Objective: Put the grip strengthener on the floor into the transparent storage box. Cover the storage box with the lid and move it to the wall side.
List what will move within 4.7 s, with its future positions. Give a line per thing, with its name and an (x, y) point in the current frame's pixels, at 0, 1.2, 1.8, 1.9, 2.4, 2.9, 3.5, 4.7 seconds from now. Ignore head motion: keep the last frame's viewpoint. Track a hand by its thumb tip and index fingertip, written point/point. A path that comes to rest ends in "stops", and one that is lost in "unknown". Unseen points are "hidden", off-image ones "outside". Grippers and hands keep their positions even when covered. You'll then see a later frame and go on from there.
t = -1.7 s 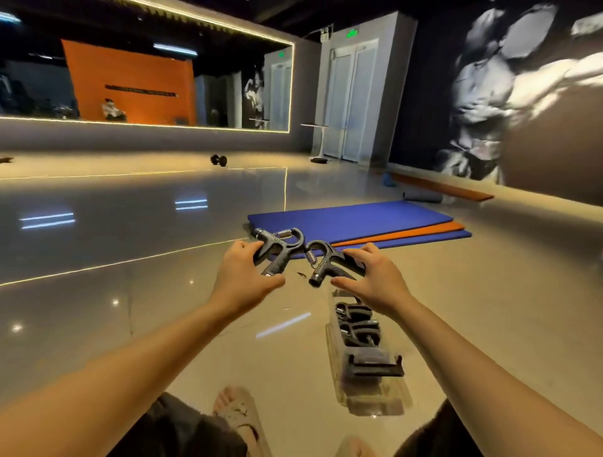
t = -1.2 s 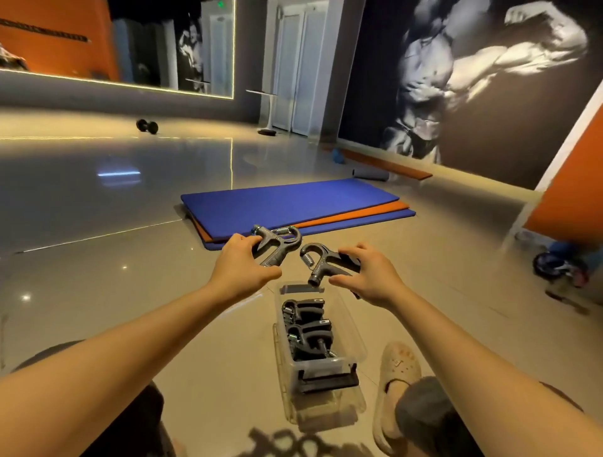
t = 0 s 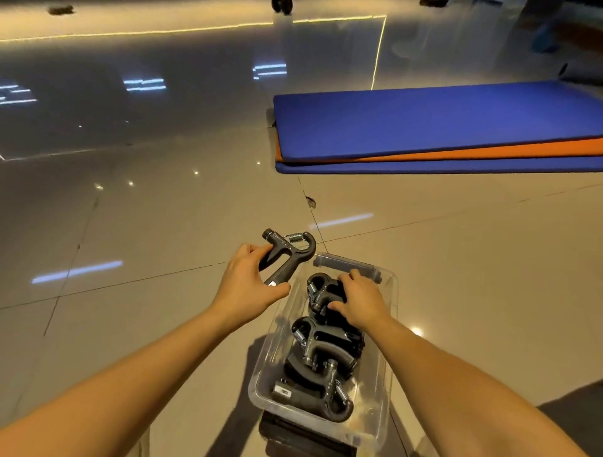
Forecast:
gray grip strengthener: (285, 254) (339, 264) (310, 288) (314, 300) (315, 342) (313, 332) (324, 330) (324, 330)
transparent storage box: (325, 353) (325, 353) (325, 353) (325, 353) (325, 353) (320, 341) (314, 346) (326, 343)
left hand: (291, 282)/(278, 245) (300, 221)/(299, 217) (284, 266)/(288, 268) (288, 275)/(293, 278) (279, 333)/(275, 310) (270, 312)/(272, 294) (318, 304)/(313, 282) outside
right hand: (327, 302)/(339, 277) (317, 222)/(308, 223) (311, 304)/(308, 265) (318, 312)/(314, 275) (319, 350)/(319, 320) (313, 339)/(319, 313) (387, 282)/(404, 263) outside

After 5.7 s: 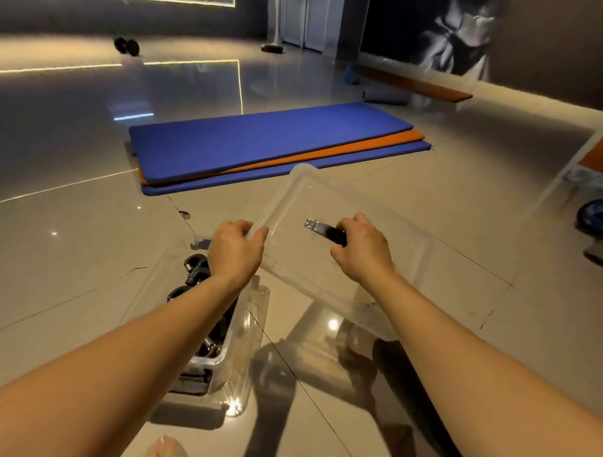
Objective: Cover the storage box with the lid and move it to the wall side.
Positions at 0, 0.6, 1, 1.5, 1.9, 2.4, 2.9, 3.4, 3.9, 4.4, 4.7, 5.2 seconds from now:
transparent storage box: (193, 316) (193, 316) (193, 316) (193, 316) (193, 316) (210, 305) (199, 309) (194, 309) (156, 353) (22, 413) outside hidden
clear lid with black handle: (341, 250) (225, 252) (203, 284) (204, 287) (202, 289) (202, 290) (192, 293) (185, 295) (132, 339) outside outside hidden
left hand: (266, 223)/(260, 228) (156, 298)/(139, 308) (176, 346)/(166, 364) (180, 347)/(170, 358) (180, 349)/(155, 398) (176, 351)/(165, 355) (147, 358)/(126, 360) (141, 356)/(120, 358) (72, 451)/outside outside unknown
right hand: (337, 244)/(338, 234) (213, 250)/(201, 244) (201, 279)/(182, 281) (202, 286)/(186, 284) (199, 256)/(190, 248) (222, 252)/(229, 239) (223, 258)/(226, 249) (220, 256)/(221, 251) (171, 264)/(161, 260) (36, 268)/(14, 254) outside unknown

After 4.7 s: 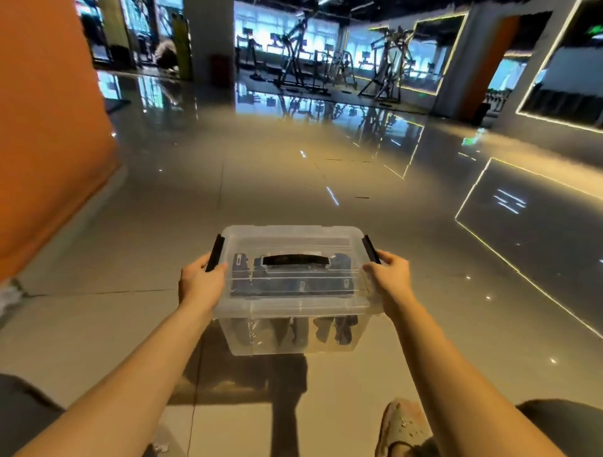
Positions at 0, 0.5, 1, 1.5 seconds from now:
transparent storage box: (294, 292) (157, 252) (110, 265) (54, 309)
clear lid with black handle: (295, 268) (146, 230) (102, 244) (43, 287)
left hand: (224, 261)/(214, 248) (50, 259)/(27, 253) (32, 281)/(8, 282) outside
right hand: (365, 265)/(371, 250) (217, 204)/(215, 189) (153, 210)/(143, 200) (81, 246)/(67, 242)

